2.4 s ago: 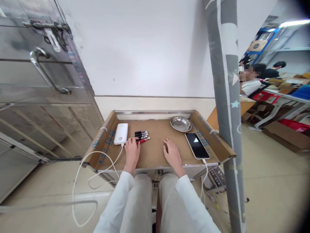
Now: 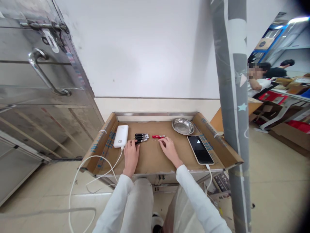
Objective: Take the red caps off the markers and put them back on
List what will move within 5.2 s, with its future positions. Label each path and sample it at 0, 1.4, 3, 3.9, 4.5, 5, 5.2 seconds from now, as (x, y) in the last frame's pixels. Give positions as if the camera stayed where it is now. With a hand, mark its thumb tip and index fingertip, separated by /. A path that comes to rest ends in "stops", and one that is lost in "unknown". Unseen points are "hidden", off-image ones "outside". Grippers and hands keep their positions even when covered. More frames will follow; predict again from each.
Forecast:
black marker: (141, 141) (153, 148) (157, 137) stops
black marker: (141, 138) (141, 138) (143, 138) (160, 140) (157, 142) stops
left hand: (138, 145)/(137, 142) (149, 149)/(150, 148) (145, 138)/(145, 136) (159, 136)/(158, 133) (155, 143)/(157, 143) (157, 147)/(158, 146) (155, 141)/(157, 142)

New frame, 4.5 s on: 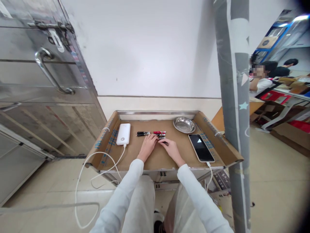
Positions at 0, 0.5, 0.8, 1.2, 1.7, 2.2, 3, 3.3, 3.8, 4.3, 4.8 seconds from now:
black marker: (142, 135) (142, 135) (142, 135) (144, 134) (159, 145) (157, 140) (160, 141) (159, 141) (159, 140) stops
black marker: (143, 133) (143, 133) (143, 133) (143, 133) (143, 133) (143, 133) (143, 133) (143, 133) (143, 133) (144, 131) (158, 139)
left hand: (157, 141)/(159, 141) (158, 145)/(159, 144) (157, 139)/(158, 140) (144, 137)/(144, 134) (159, 144)/(159, 141) (152, 137)/(152, 135) (165, 148)/(167, 147) (158, 147)/(160, 147) (156, 142)/(156, 141) (145, 133)/(145, 132) (160, 142)/(159, 135)
right hand: (160, 143)/(158, 142) (163, 144)/(160, 144) (163, 140)/(161, 139) (165, 140)/(162, 140) (162, 138)/(159, 138) (165, 142)/(163, 139) (169, 139)/(167, 137) (163, 145)/(158, 140) (164, 143)/(161, 144) (166, 143)/(162, 142) (164, 138)/(161, 138)

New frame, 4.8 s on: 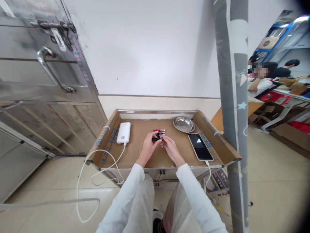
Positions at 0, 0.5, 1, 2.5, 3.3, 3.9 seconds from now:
left hand: (160, 140)/(158, 133) (149, 136)/(148, 134) (154, 141)/(155, 139) (143, 139)/(143, 136) (154, 141)/(156, 140) (156, 136)/(157, 135)
right hand: (164, 137)/(161, 137) (166, 141)/(165, 137) (160, 143)/(157, 141) (171, 142)/(170, 138) (168, 142)/(165, 141) (164, 137)/(163, 136)

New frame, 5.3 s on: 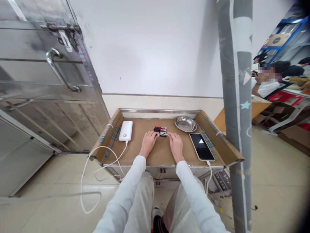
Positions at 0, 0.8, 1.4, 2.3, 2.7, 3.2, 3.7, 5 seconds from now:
black marker: (162, 134) (162, 134) (160, 135) (160, 135) (146, 133) stops
black marker: (161, 136) (144, 131) stops
left hand: (159, 137)/(158, 135) (149, 133)/(151, 132) (159, 139)/(160, 139) (160, 137)/(160, 135) (148, 134)/(149, 133) (156, 135)/(157, 133) (158, 134)/(160, 134) (147, 135)/(147, 134)

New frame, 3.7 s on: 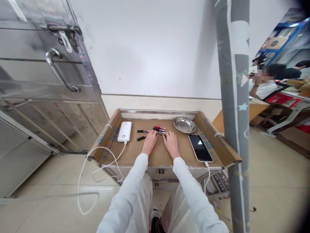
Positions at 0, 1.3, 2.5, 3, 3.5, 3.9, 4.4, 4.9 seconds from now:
black marker: (159, 130) (159, 130) (159, 130) (158, 130) (158, 131) (159, 133) (159, 133) (162, 137)
black marker: (160, 133) (160, 133) (155, 134) (145, 134) stops
left hand: (157, 135)/(159, 135) (146, 136)/(146, 134) (156, 136)/(155, 135) (144, 137)/(146, 134) (157, 135)/(158, 134) (157, 135)/(158, 135) (159, 137)/(161, 136) (162, 139)/(163, 137)
right hand: (164, 135)/(164, 136) (164, 136)/(162, 134) (164, 139)/(161, 129) (161, 134)/(157, 130) (164, 135)/(162, 133) (164, 135)/(163, 134) (163, 137)/(162, 137) (167, 136)/(166, 134)

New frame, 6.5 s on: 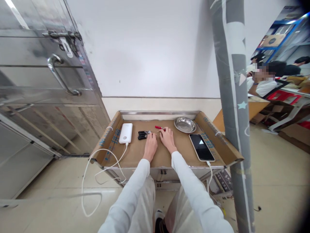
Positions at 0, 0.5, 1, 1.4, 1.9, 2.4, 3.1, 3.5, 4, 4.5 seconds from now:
red marker: (160, 128) (160, 128) (160, 128) (160, 128) (161, 129) (160, 136) (144, 139) (145, 140) (145, 140) (150, 142)
left hand: (155, 139)/(157, 136) (159, 137)/(160, 136) (161, 137)/(160, 137) (160, 137)/(163, 136) (163, 134)/(165, 130) (158, 139)/(160, 137) (148, 140)/(150, 136) (159, 144)/(161, 144) (157, 143)/(158, 142) (149, 143)/(148, 142)
right hand: (162, 134)/(160, 132) (166, 134)/(164, 131) (166, 136)/(165, 136) (165, 137)/(162, 136) (168, 136)/(166, 135) (166, 138)/(164, 136) (164, 143)/(163, 135) (166, 144)/(165, 138) (167, 145)/(165, 138) (163, 139)/(161, 138)

